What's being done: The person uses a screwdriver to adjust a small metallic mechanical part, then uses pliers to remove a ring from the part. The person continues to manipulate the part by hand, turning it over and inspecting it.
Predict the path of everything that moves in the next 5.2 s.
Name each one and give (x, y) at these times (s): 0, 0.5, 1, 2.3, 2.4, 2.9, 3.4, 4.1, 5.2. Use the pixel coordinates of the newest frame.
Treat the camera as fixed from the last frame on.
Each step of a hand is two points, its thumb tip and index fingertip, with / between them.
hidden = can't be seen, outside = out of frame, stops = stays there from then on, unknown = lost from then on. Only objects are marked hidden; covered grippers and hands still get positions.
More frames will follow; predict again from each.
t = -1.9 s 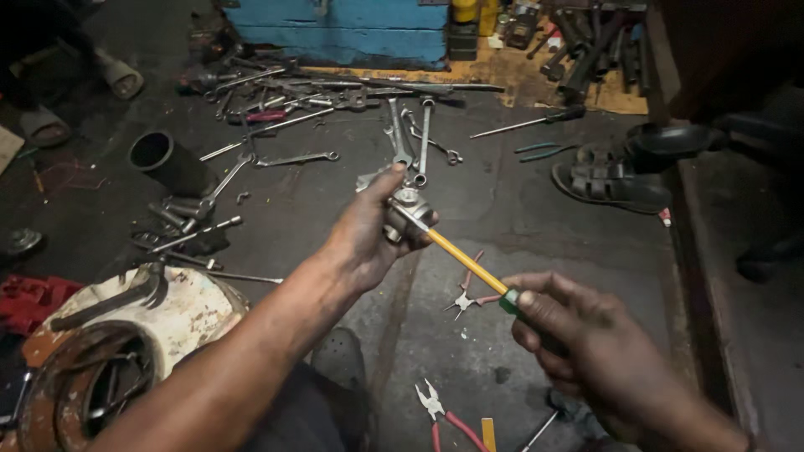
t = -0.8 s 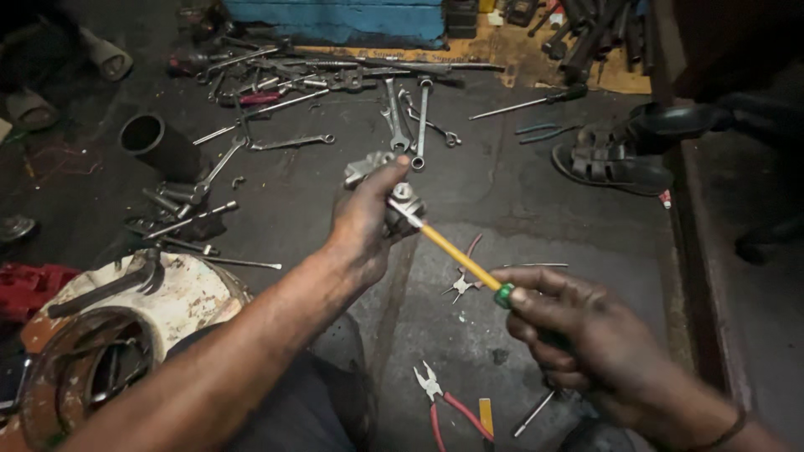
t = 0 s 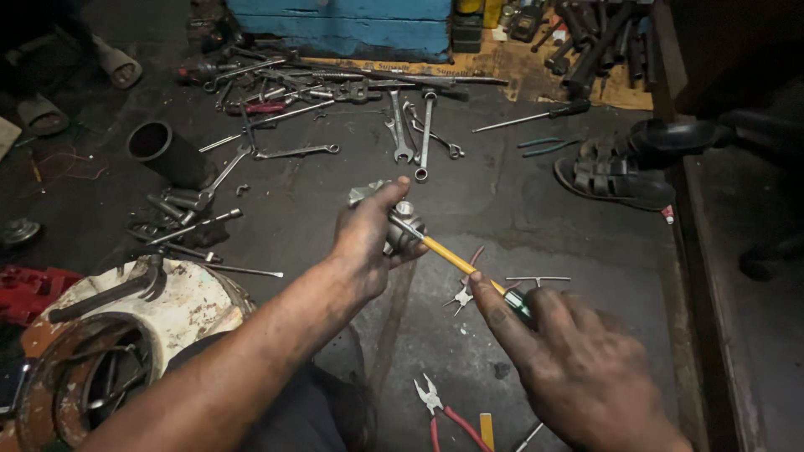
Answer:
silver metal pump part: (398, 220) (399, 224) (391, 189) (391, 186) (393, 186) (391, 186) (394, 178) (387, 189) (394, 187)
yellow screwdriver with green handle: (475, 272) (466, 277) (477, 260) (499, 251) (499, 252) (498, 253) (500, 235) (482, 237) (480, 248)
left hand: (404, 180)/(404, 202) (407, 187)/(406, 212) (395, 139)/(402, 170) (372, 157)/(407, 156) (371, 157)/(406, 155) (369, 157)/(400, 152) (380, 151)/(398, 149) (384, 155)/(391, 162) (384, 151)/(397, 157)
right hand: (533, 333)/(476, 277) (517, 347)/(483, 287) (513, 315)/(508, 269) (531, 311)/(523, 258) (531, 310)/(525, 257) (529, 306)/(524, 262) (559, 298)/(522, 245) (528, 299)/(496, 247) (508, 301)/(496, 241)

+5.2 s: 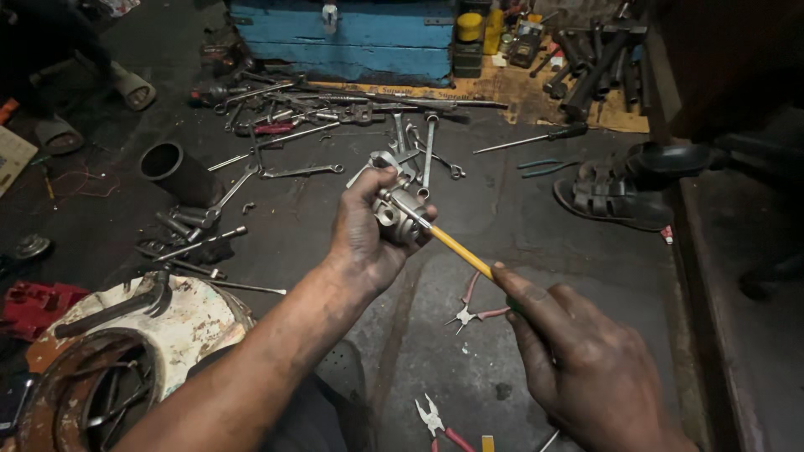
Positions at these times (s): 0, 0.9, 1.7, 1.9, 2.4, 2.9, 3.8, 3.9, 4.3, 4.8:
silver metal pump part: (397, 206) (393, 209) (382, 195) (383, 197) (384, 197) (386, 200) (373, 183) (372, 183) (375, 185) (393, 197)
yellow screwdriver with green handle: (480, 266) (480, 280) (496, 272) (494, 273) (497, 258) (493, 263) (476, 279) (475, 278) stops
left hand: (388, 171)/(399, 177) (392, 177)/(396, 185) (357, 164)/(391, 169) (359, 162)/(395, 169) (364, 164)/(393, 165) (378, 171)/(394, 169) (339, 142)/(399, 170) (341, 145)/(396, 169) (346, 145)/(395, 168) (377, 155)/(402, 174)
right hand: (508, 319)/(495, 260) (486, 315)/(485, 276) (522, 325)/(518, 271) (509, 320)/(513, 269) (539, 317)/(518, 265) (502, 302)/(507, 269) (509, 332)/(493, 277) (502, 331)/(493, 273) (501, 326)/(494, 274) (517, 326)/(483, 270)

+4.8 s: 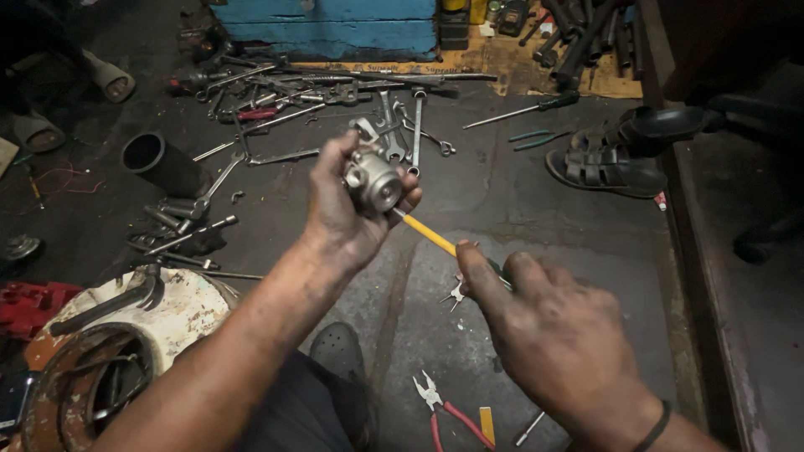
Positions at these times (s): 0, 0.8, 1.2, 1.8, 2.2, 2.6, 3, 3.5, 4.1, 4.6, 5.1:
silver metal pump part: (372, 175) (357, 159) (368, 161) (385, 165) (386, 163) (389, 164) (391, 167) (395, 180) (389, 197) (377, 179) (371, 181)
yellow screwdriver with green handle: (452, 249) (470, 256) (449, 251) (450, 245) (452, 254) (480, 244) (469, 241) (469, 235) (458, 257) (452, 257) (422, 263)
left hand: (351, 130)/(379, 150) (318, 124)/(371, 138) (331, 126)/(373, 138) (362, 133)/(383, 144) (366, 131)/(388, 141) (359, 135)/(388, 139) (364, 131)/(388, 140) (380, 139)/(398, 161) (375, 159)/(390, 179) (354, 143)/(384, 162) (349, 148)/(373, 161)
right hand: (501, 299)/(465, 243) (495, 297)/(494, 255) (469, 291)/(465, 246) (493, 296)/(470, 243) (477, 294)/(473, 256) (512, 290)/(509, 248) (496, 286)/(495, 244) (522, 283)/(497, 234) (477, 293)/(477, 261) (500, 314)/(490, 266) (480, 333)/(429, 268)

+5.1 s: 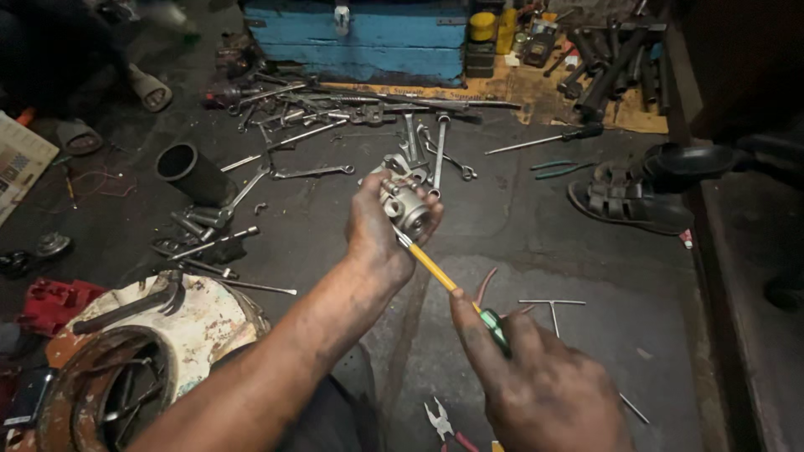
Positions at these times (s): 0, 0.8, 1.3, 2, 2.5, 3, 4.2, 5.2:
silver metal pump part: (403, 202) (391, 190) (387, 201) (416, 212) (414, 196) (391, 194) (412, 203) (419, 203)
yellow screwdriver with green handle: (452, 288) (445, 278) (541, 267) outside outside hidden (543, 274) (527, 261)
left hand: (385, 170)/(407, 183) (367, 160)/(392, 173) (373, 168)/(388, 175) (411, 172)/(426, 178) (408, 158)/(423, 164) (379, 158)/(398, 164) (403, 167)/(417, 175) (405, 162)/(421, 176)
right hand: (506, 361)/(459, 292) (483, 316)/(472, 283) (589, 312)/(578, 276) (744, 312)/(610, 209) (597, 228)/(546, 196) (707, 292)/(669, 267) (574, 287)/(571, 243) (567, 313)/(560, 260)

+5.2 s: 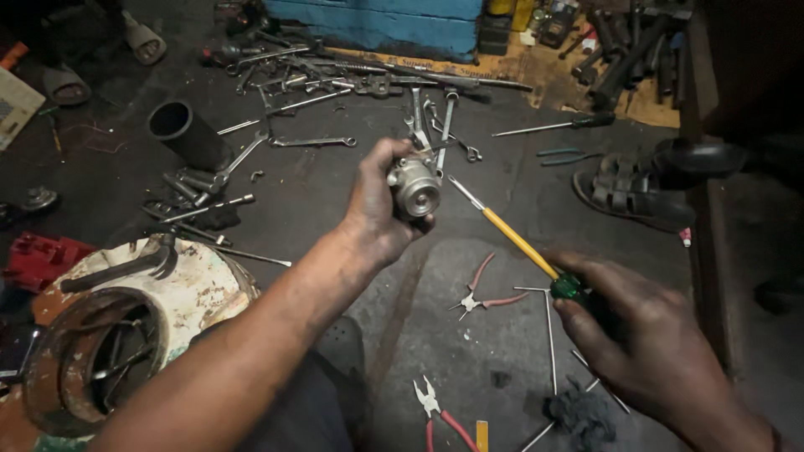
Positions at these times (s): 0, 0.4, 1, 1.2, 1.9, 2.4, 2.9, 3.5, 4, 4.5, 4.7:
silver metal pump part: (416, 186) (420, 188) (420, 190) (422, 190) (420, 189) (416, 191) (407, 163) (466, 193) (530, 202) (515, 210) (499, 209)
yellow screwdriver with green handle: (535, 257) (517, 245) (514, 245) (516, 244) (507, 238) (499, 254) (487, 298) (530, 325) stops
left hand: (405, 141)/(420, 157) (411, 146)/(425, 162) (411, 148)/(423, 164) (412, 148)/(422, 163) (413, 150)/(423, 163) (415, 156)/(421, 169) (394, 132)/(409, 144) (440, 168)/(473, 170) (516, 243)/(509, 188) (509, 268)/(518, 181) (497, 259)/(507, 173)
right hand: (559, 307)/(557, 254) (548, 296)/(542, 246) (542, 294)/(536, 243) (541, 294)/(537, 244) (539, 296)/(527, 239) (506, 289)/(511, 248) (487, 326)/(492, 320) (486, 250)/(530, 191) (541, 213)/(523, 192) (521, 229)/(502, 211) (516, 252)/(549, 179)

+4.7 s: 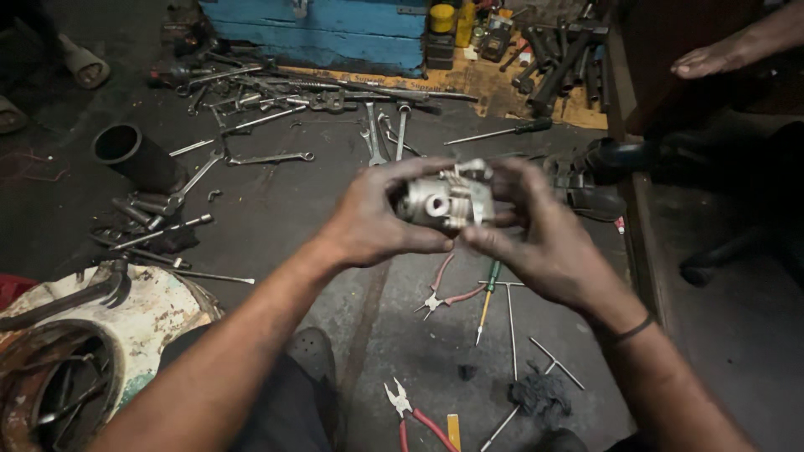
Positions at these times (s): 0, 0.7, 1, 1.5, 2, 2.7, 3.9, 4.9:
silver metal pump part: (447, 201) (439, 170) (437, 173) (436, 174) (428, 175) (447, 183) (434, 184) (430, 187)
left hand: (449, 246)/(452, 168) (472, 193)/(456, 153) (468, 189)/(458, 154) (463, 185)/(456, 157) (456, 186)/(453, 160) (444, 167)/(443, 164) (400, 152)/(422, 166) (417, 170)/(421, 165)
right hand: (465, 239)/(491, 172) (445, 221)/(435, 182) (438, 228)/(435, 188) (441, 224)/(439, 184) (437, 236)/(438, 189) (445, 223)/(495, 162) (437, 230)/(494, 196) (421, 240)/(498, 199)

